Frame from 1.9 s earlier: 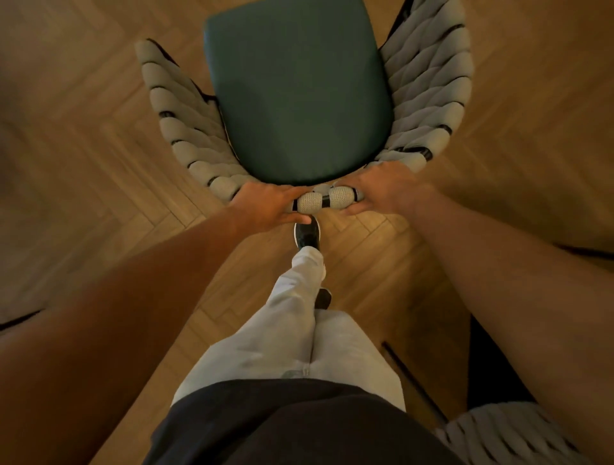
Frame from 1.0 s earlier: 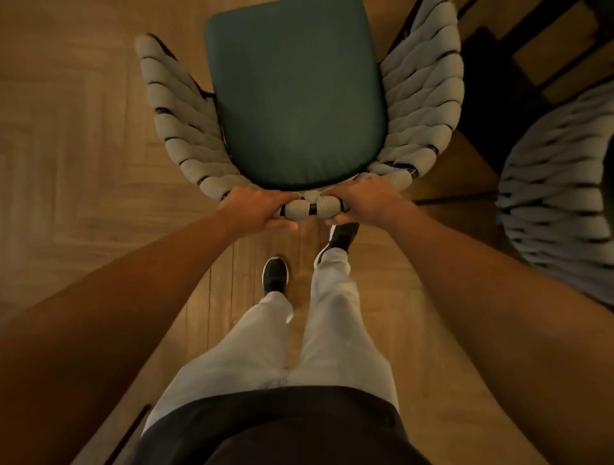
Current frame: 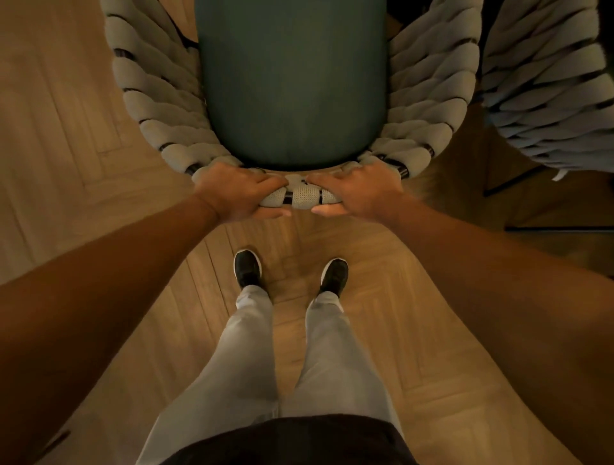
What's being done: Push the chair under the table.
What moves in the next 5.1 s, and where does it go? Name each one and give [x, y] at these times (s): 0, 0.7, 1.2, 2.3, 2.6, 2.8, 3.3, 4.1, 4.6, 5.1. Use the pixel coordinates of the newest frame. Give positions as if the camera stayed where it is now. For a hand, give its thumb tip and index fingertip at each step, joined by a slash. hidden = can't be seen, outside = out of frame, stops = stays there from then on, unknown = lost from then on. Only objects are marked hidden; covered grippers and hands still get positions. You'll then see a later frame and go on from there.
woven chair with green cushion: [296, 88] outside outside outside outside outside outside outside outside outside
left hand: [286, 212]/[286, 178] [250, 84]/[261, 63] [253, 25]/[265, 11] outside outside outside outside [419, 35]/outside outside outside
right hand: [313, 208]/[308, 172] [277, 92]/[292, 77] [279, 37]/[298, 31] outside outside outside outside outside outside outside

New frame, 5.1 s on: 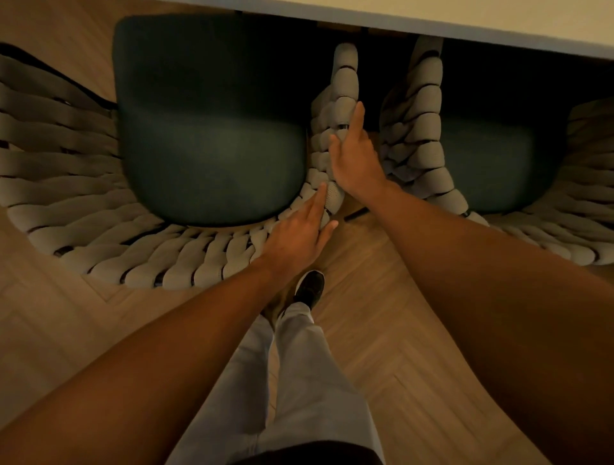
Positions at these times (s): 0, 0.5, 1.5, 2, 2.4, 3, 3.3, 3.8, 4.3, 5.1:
woven chair with green cushion: [206, 139] [207, 143] [110, 153] [107, 147] [125, 120] [141, 106] [134, 112] [182, 123] [214, 112] [232, 110]
left hand: [336, 221]/[322, 182] [330, 226]/[319, 188] outside [2, 161]/[6, 147] [5, 111]/[4, 93] [18, 100]/[6, 80] [66, 203]/[63, 168] [142, 246]/[170, 205] [158, 230]/[190, 189] [169, 231]/[177, 194]
right hand: [333, 134]/[363, 103] [338, 152]/[352, 112] [28, 255]/[49, 212] [39, 252]/[64, 214] [31, 213]/[61, 178] [46, 191]/[68, 153] [120, 237]/[137, 197] [180, 251]/[188, 210] [205, 229]/[211, 194] [208, 233]/[220, 196]

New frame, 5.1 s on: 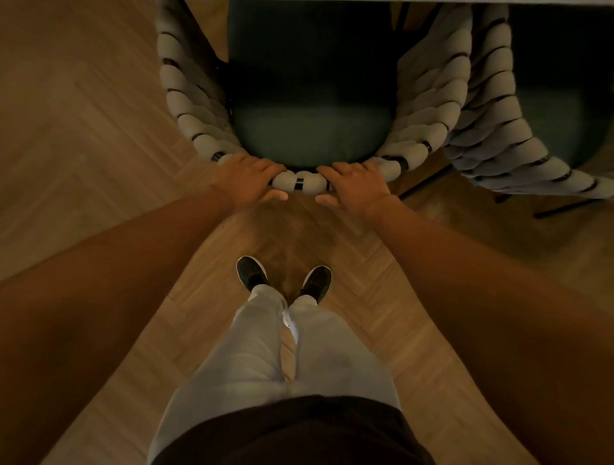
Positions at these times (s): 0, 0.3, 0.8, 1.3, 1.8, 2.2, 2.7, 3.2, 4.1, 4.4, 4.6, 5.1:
left hand: [288, 193]/[282, 166] [280, 204]/[272, 172] [186, 239]/[175, 210] [19, 212]/[17, 187] outside outside outside outside outside outside outside outside
right hand: [316, 195]/[320, 165] [316, 209]/[324, 169] [212, 225]/[218, 184] [54, 196]/[75, 163] outside/[16, 58] outside outside outside outside outside outside outside

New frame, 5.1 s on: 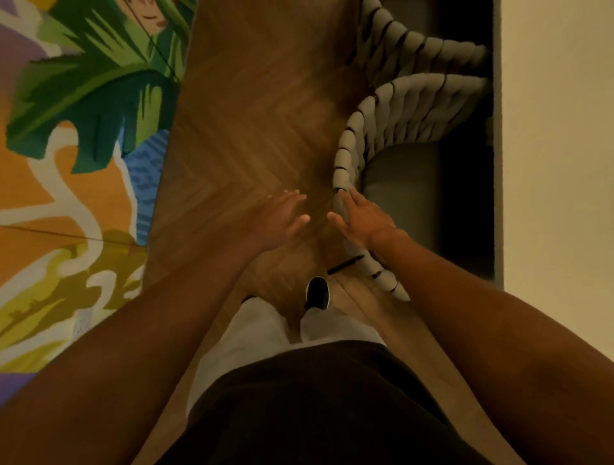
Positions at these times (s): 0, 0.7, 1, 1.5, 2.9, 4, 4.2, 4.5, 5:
woven chair with gray cushion: [413, 177] [413, 177] [413, 177] [413, 181] [406, 188] [424, 188] stops
left hand: [305, 214]/[301, 196] [324, 161]/[342, 151] [337, 166]/[360, 165] [332, 161]/[354, 176] [327, 155]/[355, 172] [339, 98]/[366, 97] [328, 65]/[349, 60] [307, 6]/[322, 6] outside
right hand: [330, 213]/[342, 190] [330, 186]/[354, 182] [338, 191]/[361, 194] [334, 185]/[354, 196] [330, 185]/[349, 197] [346, 128]/[376, 127] [343, 88]/[369, 85] [322, 23]/[348, 27] outside

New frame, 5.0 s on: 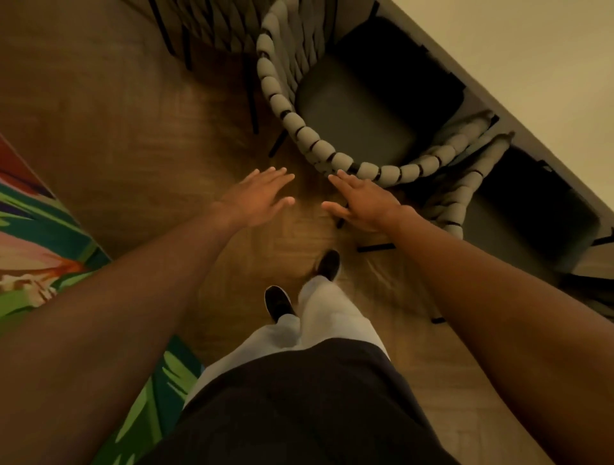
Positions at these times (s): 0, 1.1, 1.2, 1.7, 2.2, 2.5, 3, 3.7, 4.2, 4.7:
woven chair with gray cushion: [369, 101] [357, 109] [354, 109] [352, 110] [358, 108] [366, 102] stops
left hand: [291, 199]/[291, 172] [286, 118]/[306, 114] [284, 120]/[304, 116] [280, 122]/[301, 114] [287, 115]/[304, 101] [270, 109]/[284, 91] [185, 64]/[193, 46] outside outside outside
right hand: [324, 204]/[331, 174] [300, 140]/[319, 134] [298, 139]/[316, 135] [298, 133]/[315, 133] [301, 131]/[320, 126] [294, 128]/[306, 113] [222, 63]/[235, 50] outside outside outside

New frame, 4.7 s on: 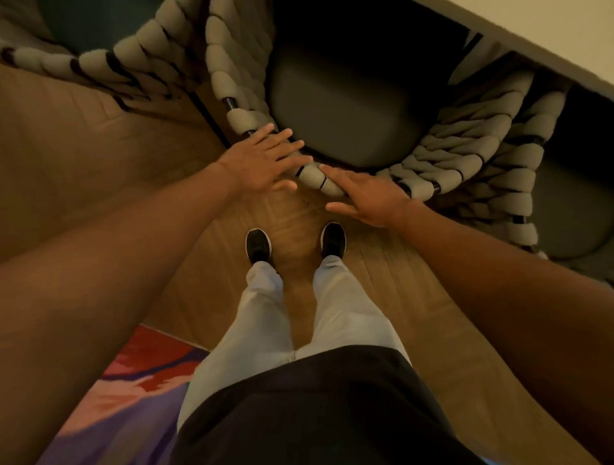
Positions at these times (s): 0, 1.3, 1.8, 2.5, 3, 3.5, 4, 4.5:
woven chair with gray cushion: [355, 96] [346, 92] [348, 77] stops
woven chair with teal cushion: [101, 34] [101, 34] [101, 34] [101, 34] [101, 34] [101, 34] outside outside
left hand: [296, 181]/[309, 150] [284, 171]/[295, 146] [269, 189]/[269, 154] [89, 200]/[81, 170] outside outside outside outside
right hand: [328, 205]/[324, 164] [318, 190]/[320, 157] [306, 203]/[316, 168] [131, 184]/[133, 147] [17, 120]/[22, 84] outside/[19, 27] [25, 69]/[52, 60] [4, 60]/[34, 51]

